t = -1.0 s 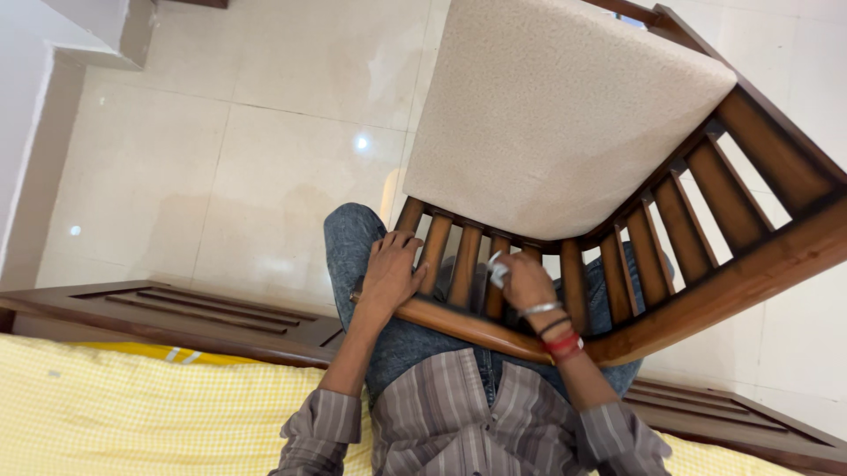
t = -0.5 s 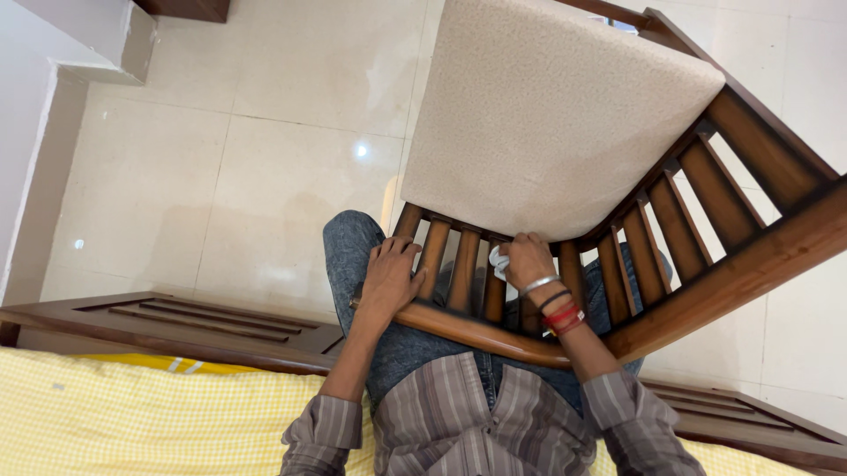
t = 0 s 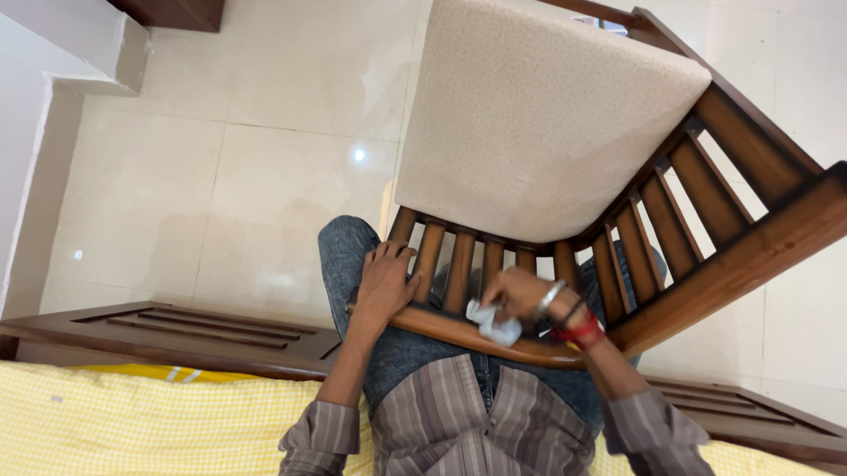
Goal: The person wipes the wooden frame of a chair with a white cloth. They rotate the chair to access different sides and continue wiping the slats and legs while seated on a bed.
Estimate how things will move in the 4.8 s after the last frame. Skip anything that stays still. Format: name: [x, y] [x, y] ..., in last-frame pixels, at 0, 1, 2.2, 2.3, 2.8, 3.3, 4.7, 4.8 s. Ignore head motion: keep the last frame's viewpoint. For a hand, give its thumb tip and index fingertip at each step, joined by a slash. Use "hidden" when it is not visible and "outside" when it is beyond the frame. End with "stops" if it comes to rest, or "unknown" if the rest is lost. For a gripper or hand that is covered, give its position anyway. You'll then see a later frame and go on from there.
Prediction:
white cloth: [494, 323] [522, 260] [521, 260] [526, 284] [521, 254] [523, 251] [590, 246] [584, 251]
right hand: [500, 311]/[488, 297] [530, 260]/[529, 251] [528, 268]/[523, 251] [531, 285]/[524, 266] [529, 247]/[529, 238] [530, 243]/[528, 241] [560, 251]/[560, 247] [561, 252]/[563, 248]

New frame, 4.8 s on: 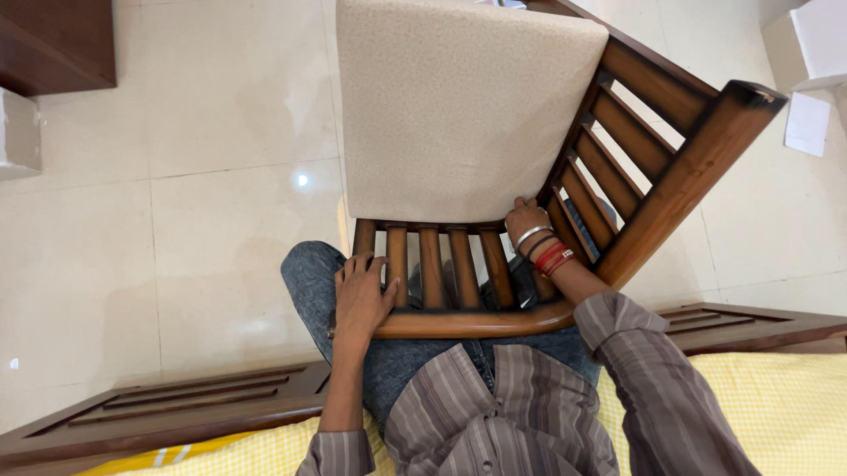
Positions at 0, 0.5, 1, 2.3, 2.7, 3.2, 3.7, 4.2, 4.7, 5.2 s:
wooden slatted chair with beige seat: [494, 151] [492, 151] [498, 150] [480, 146] [491, 151] [491, 155] [490, 153] [502, 166] [514, 112] [521, 84]
white cloth: [536, 222] [510, 258] [478, 301] [329, 281] [409, 310] [487, 304] [503, 310] [526, 325] [542, 181] [564, 114]
left hand: [396, 280]/[385, 259] [397, 279]/[385, 257] [396, 280]/[384, 258] [330, 269]/[314, 255] [393, 278]/[387, 267] [455, 354]/[445, 312] [458, 352]/[453, 313] [473, 377]/[466, 331] [496, 235]/[462, 214] [465, 98]/[433, 127]
right hand: [517, 228]/[517, 224] [535, 270]/[534, 264] [478, 306]/[482, 290] [352, 302]/[331, 290] [429, 314]/[404, 300] [500, 315]/[486, 292] [516, 323]/[512, 291] [526, 334]/[538, 301] [548, 189]/[558, 160] [574, 115]/[577, 93]

